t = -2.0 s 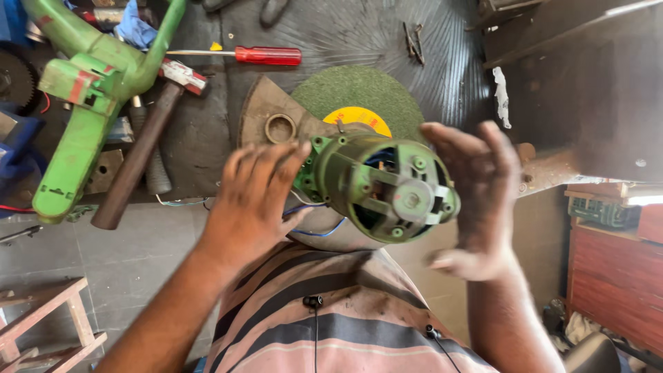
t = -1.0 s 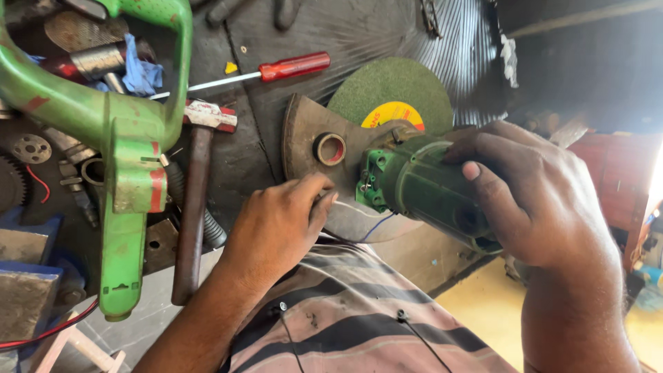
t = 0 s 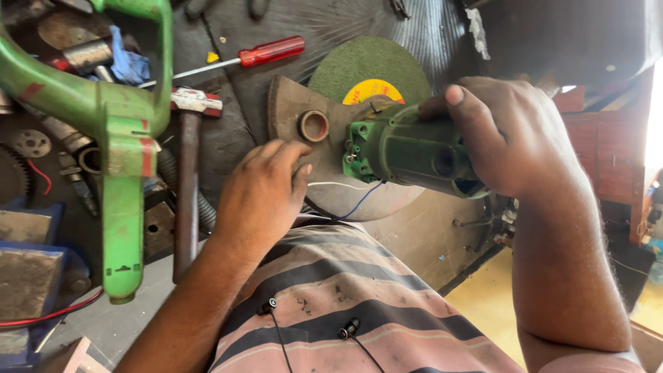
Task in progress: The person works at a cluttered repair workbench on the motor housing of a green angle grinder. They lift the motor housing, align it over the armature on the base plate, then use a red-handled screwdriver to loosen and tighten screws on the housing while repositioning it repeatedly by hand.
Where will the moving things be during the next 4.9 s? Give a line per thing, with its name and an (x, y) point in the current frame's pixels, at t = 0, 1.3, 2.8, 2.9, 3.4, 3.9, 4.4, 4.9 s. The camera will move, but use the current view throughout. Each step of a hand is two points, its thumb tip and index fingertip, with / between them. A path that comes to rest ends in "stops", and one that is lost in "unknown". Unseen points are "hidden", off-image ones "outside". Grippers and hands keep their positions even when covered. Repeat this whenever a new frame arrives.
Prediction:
green motor housing: (420, 151) (466, 149) (440, 158) (438, 158) (440, 158) (440, 157) (446, 153) (446, 153)
left hand: (309, 169)/(305, 152) (491, 208)/(506, 161) (461, 198)/(457, 184) (459, 199)/(454, 185) (461, 198)/(458, 182) (471, 194)/(459, 181) (481, 198)/(471, 146) (441, 4)/(440, 5)
right hand: (455, 93)/(434, 112) (495, 217)/(539, 142) (526, 182)/(530, 125) (527, 182)/(528, 125) (528, 181)/(529, 124) (525, 185)/(527, 128) (503, 152)/(517, 98) (452, 2)/outside

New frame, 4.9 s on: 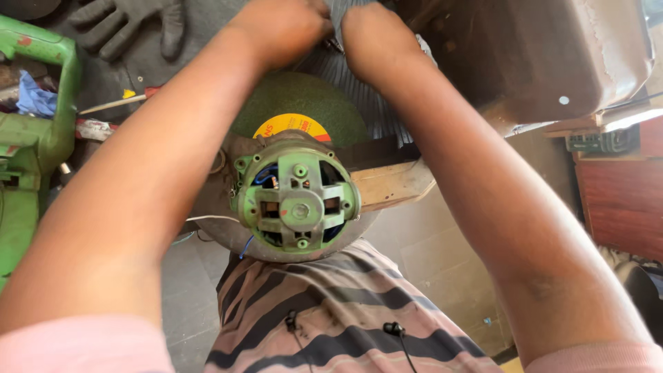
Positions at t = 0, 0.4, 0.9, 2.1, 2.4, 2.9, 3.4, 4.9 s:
long dark screw: hidden hidden outside (180, 32) (189, 72) (208, 157) (226, 154) (245, 148)
left hand: (328, 36)/(336, 37) (327, 34)/(330, 30) outside (172, 17)/(153, 8) (157, 5)/(142, 2) (193, 163)/(189, 146) (208, 159)/(201, 150) (226, 244)/(217, 244)
right hand: (354, 33)/(351, 31) (333, 19)/(334, 15) (322, 38)/(334, 36) (354, 230)/(367, 228) (350, 230)/(358, 231) (330, 234)/(336, 239) (329, 231)/(337, 233) (317, 267)/(313, 260)

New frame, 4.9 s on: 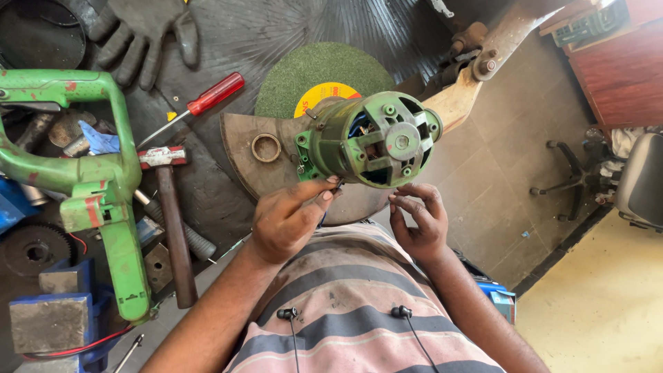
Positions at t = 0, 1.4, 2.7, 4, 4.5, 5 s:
red-handled screwdriver: (205, 100) (205, 100) (431, 113) (440, 108) (451, 97) (473, 126)
left hand: (330, 197)/(329, 195) (189, 176)/(184, 160) (508, 160)/(523, 149) (532, 158)/(520, 151) (545, 156)/(537, 144) (525, 159)/(525, 148)
right hand: (395, 203)/(393, 197) (399, 182)/(413, 187) (447, 162)/(454, 144) (446, 162)/(461, 138) (449, 156)/(455, 143) (446, 172)/(462, 141)

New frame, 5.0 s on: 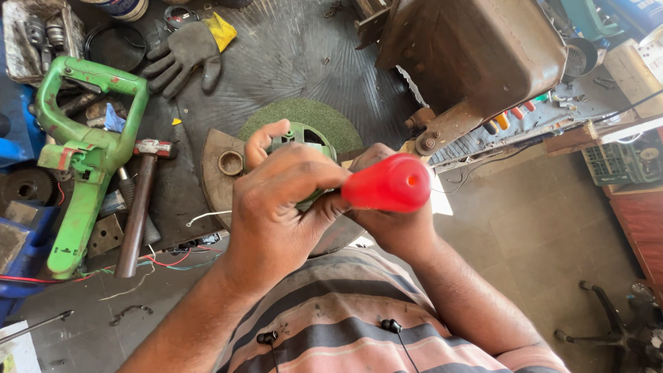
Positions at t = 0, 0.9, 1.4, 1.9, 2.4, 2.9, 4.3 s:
red-handled screwdriver: (383, 184) (371, 135) (364, 154) (388, 160) (379, 166) (360, 174) (371, 201)
left hand: (359, 195)/(349, 178) (364, 189)/(353, 170) (348, 197)/(347, 175) (351, 189)/(333, 164) (334, 192)/(340, 187) (339, 199)/(340, 183) (433, 262)/(418, 188)
right hand: (333, 210)/(350, 184) (345, 199)/(333, 154) (350, 205)/(352, 157) (347, 197)/(354, 174) (348, 198)/(347, 182) (342, 194)/(335, 179) (335, 189)/(346, 144)

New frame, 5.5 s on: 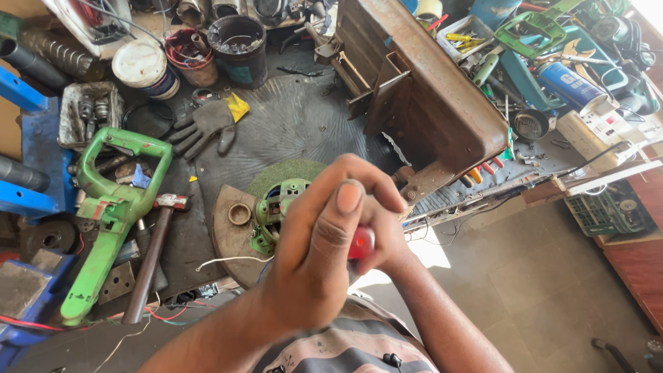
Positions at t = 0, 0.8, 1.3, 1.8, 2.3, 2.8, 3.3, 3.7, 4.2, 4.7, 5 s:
red-handled screwdriver: (359, 243) (371, 230) (346, 249) (347, 235) (358, 228) (366, 249) (365, 243) (367, 235) (378, 245) (371, 259) (370, 254)
left hand: (348, 202)/(382, 210) (356, 211)/(395, 211) (353, 210)/(375, 218) (355, 237)/(359, 213) (366, 279)/(360, 188) (393, 270)/(389, 199) (391, 283)/(392, 201) (375, 261)/(390, 214) (387, 261)/(401, 212) (403, 268)/(411, 201) (386, 272)/(398, 211)
right hand: (330, 243)/(338, 206) (330, 253)/(332, 223) (329, 232)/(333, 209) (341, 244)/(348, 215) (330, 241)/(331, 221) (346, 238)/(341, 215) (346, 244)/(342, 224) (340, 260)/(346, 230) (343, 256)/(342, 226) (356, 245)/(348, 220) (335, 259)/(341, 226)

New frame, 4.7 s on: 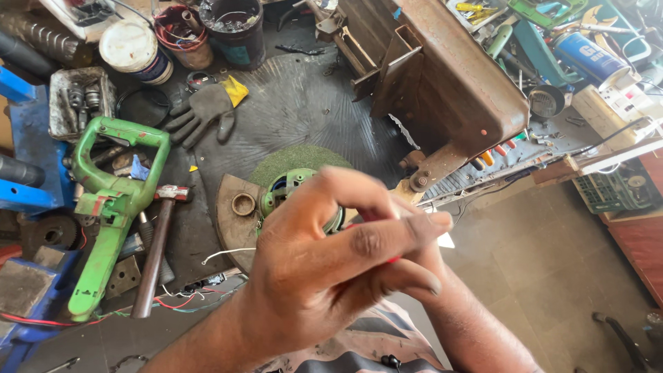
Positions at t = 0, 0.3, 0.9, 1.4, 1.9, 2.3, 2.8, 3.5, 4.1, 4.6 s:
green motor housing: (290, 194) (290, 194) (290, 194) (290, 194) (290, 194) (290, 194) (300, 205) (306, 211) (324, 219) (276, 230)
red-handled screwdriver: (392, 257) (390, 251) (377, 223) (362, 188) (377, 197) (389, 203) (274, 208) (104, 131) (134, 125) (178, 111)
left hand: (437, 276)/(450, 203) (418, 280)/(432, 213) (394, 246)/(401, 241) (375, 205)/(379, 221) (379, 223)/(385, 234) (403, 244)/(403, 176) (260, 238)/(244, 110) (151, 151)/(96, 92) (172, 157)/(124, 91) (200, 141)/(174, 96)
right hand: (370, 237)/(361, 211) (349, 253)/(353, 217) (365, 249)/(362, 218) (340, 235)/(350, 198) (345, 239)/(348, 202) (341, 232)/(357, 195) (345, 230)/(354, 206) (344, 246)/(336, 227) (340, 240)/(329, 223) (299, 219)/(326, 184)

